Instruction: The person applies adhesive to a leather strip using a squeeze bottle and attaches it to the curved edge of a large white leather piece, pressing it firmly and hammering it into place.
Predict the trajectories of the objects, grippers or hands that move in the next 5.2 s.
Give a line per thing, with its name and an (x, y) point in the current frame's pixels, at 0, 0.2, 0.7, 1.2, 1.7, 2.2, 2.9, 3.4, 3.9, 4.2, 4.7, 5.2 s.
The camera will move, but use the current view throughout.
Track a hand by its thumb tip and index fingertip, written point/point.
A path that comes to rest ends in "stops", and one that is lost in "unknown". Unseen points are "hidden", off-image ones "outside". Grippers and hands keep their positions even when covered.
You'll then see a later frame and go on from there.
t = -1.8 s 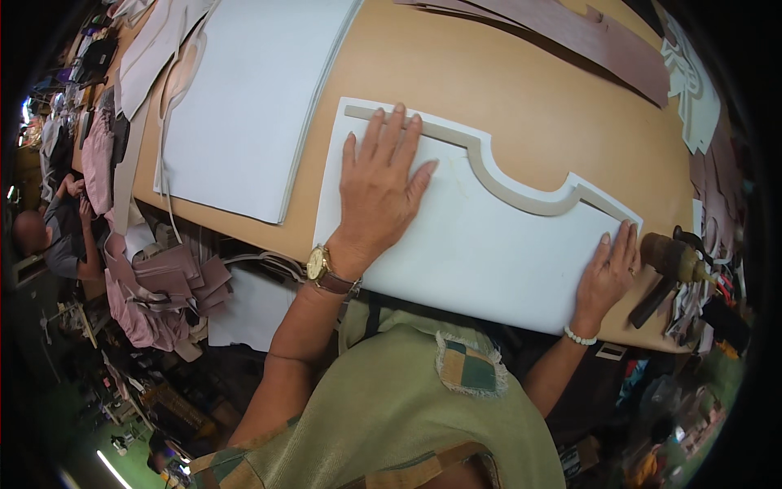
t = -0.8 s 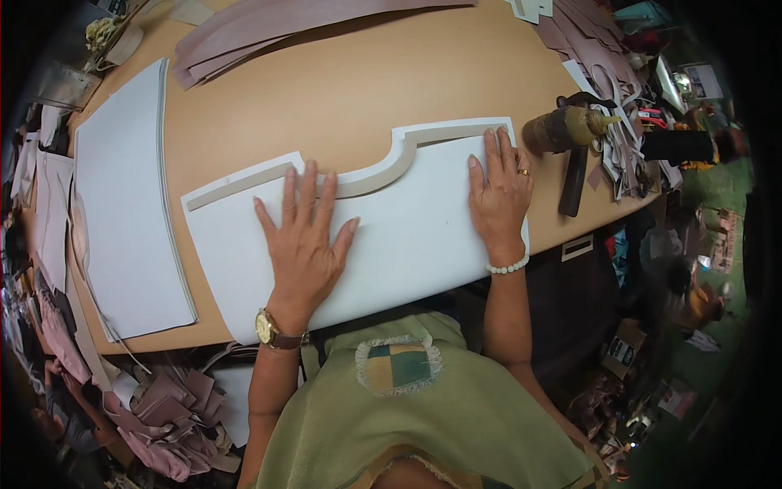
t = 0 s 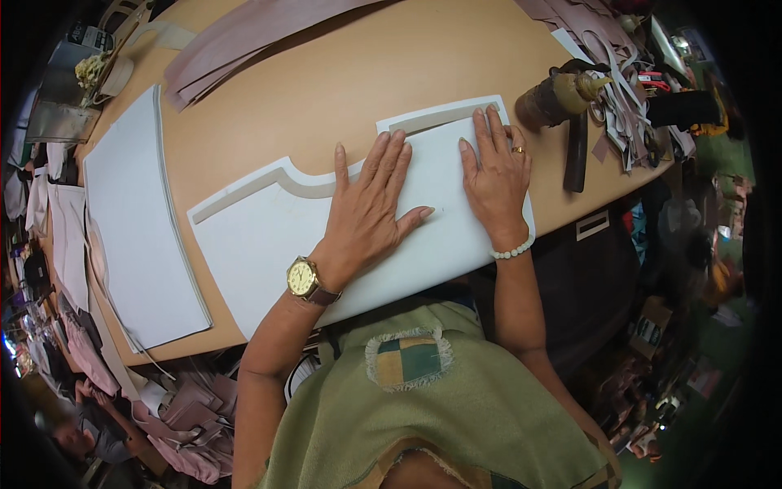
left hand: (425, 209)/(404, 143) (420, 216)/(399, 149) (419, 216)/(398, 150) (417, 224)/(398, 161) (417, 222)/(399, 160) (370, 175)/(400, 145) (371, 173)/(395, 143) (370, 171)/(396, 140) (369, 170)/(396, 142) (367, 170)/(396, 142) (377, 166)/(397, 140) (330, 226)/(324, 189)

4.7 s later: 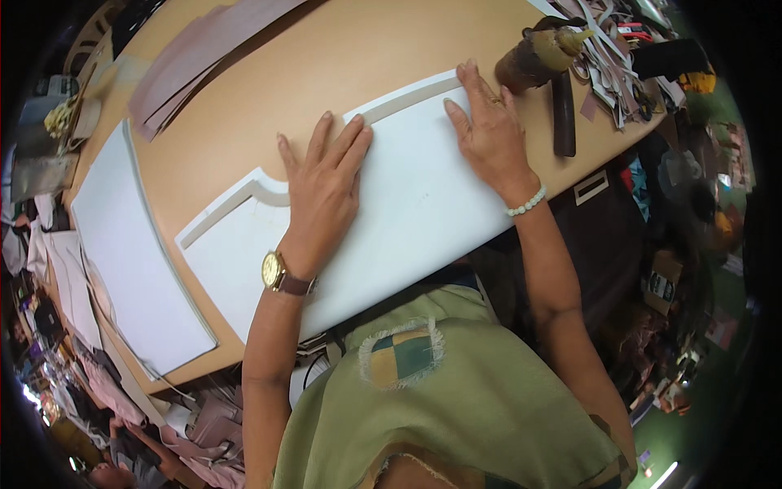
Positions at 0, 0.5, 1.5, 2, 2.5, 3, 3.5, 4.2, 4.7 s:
hammer with dark handle: (562, 103) (562, 103) (562, 103) (562, 103) (562, 103) (562, 103) (562, 103) (562, 73) (636, 85)
left hand: (351, 159)/(368, 129) (313, 229)/(299, 193) (244, 240)/(200, 224) (245, 239)/(198, 226) (267, 228)/(235, 194) (224, 252)/(180, 241) (315, 227)/(283, 191) (239, 254)/(196, 237) (247, 254)/(208, 238)
right hand: (445, 107)/(469, 64) (337, 203)/(326, 145) unknown

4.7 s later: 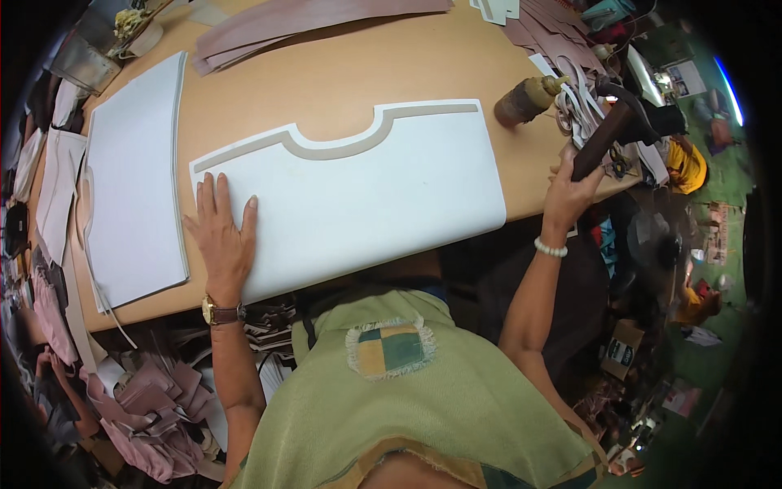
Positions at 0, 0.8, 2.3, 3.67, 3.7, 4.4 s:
hammer with dark handle: (607, 132) (482, 131) (249, 145) (589, 102) (581, 97) (525, 125)
left hand: (250, 203)/(219, 177) (249, 205)/(233, 175) (261, 200)/(240, 170) (217, 207)/(211, 206) (216, 206)/(208, 205) (227, 198)/(203, 190)
right hand: (560, 155)/(573, 156) (483, 180)/(504, 136) (327, 172)/(292, 126) (566, 129)/(580, 124) (561, 124)/(575, 120) (492, 180)/(502, 180)

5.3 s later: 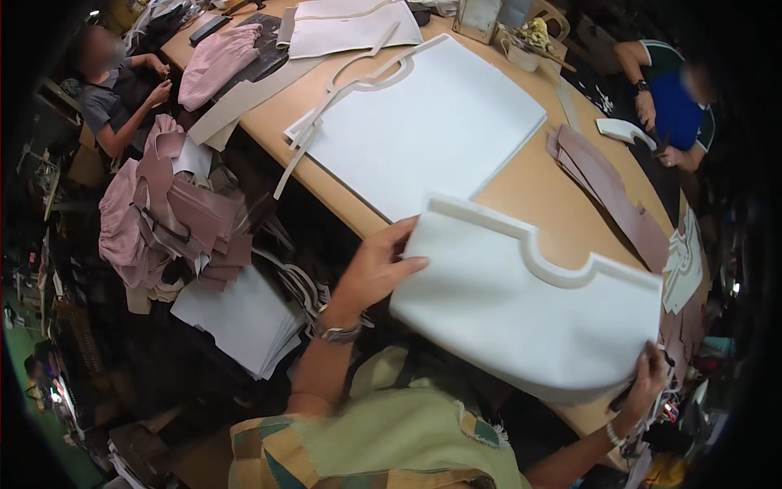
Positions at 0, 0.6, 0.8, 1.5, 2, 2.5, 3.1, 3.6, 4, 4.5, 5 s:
large white leather panel with curved notch: (528, 312) (412, 146) (412, 151) (417, 149) (420, 148) (422, 146) (433, 132) (435, 137) (407, 189) stops
curved grey leather strip: (556, 279) (385, 99) (386, 100) (383, 103) (385, 101) (387, 96) (394, 72) (392, 72) hidden hidden hidden
curved grey leather strip: (336, 76) (336, 76) (336, 76) (317, 44) (307, 57) stops
left hand: (424, 261)/(421, 211) (304, 159)/(283, 133) (299, 132)/(284, 115) (314, 75)/(311, 77) (369, 104)/(354, 90) (383, 105)/(367, 95) (384, 82)/(378, 72) (390, 87)/(387, 75) (299, 119)/(291, 109) (283, 316)/(259, 297) (271, 321)/(265, 310)
right hand: (641, 354)/(649, 340) (501, 85)/(505, 53) (441, 189)/(460, 150) unknown

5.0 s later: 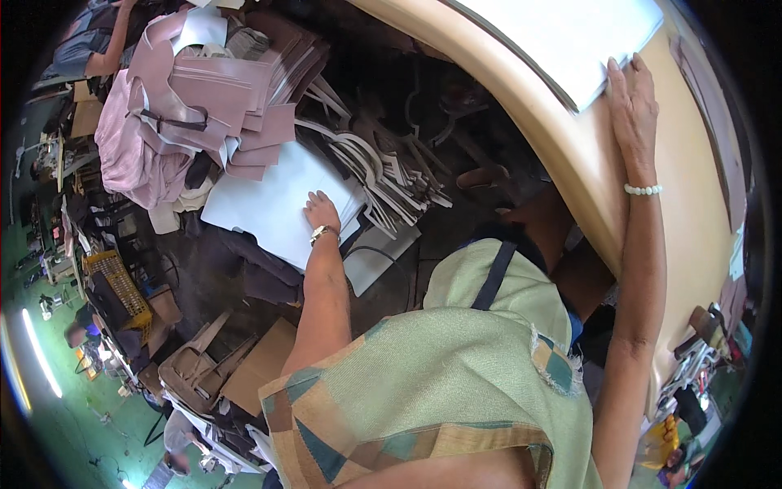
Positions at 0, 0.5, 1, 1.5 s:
white leather panel with brown reverse: (279, 205) (291, 201) (287, 214) outside
left hand: (324, 204)/(316, 193) (327, 206)/(319, 198) (255, 195)/(257, 179) unknown
right hand: (610, 63)/(634, 56) (609, 64)/(632, 55) (605, 64)/(638, 52) (681, 223)/(703, 77)

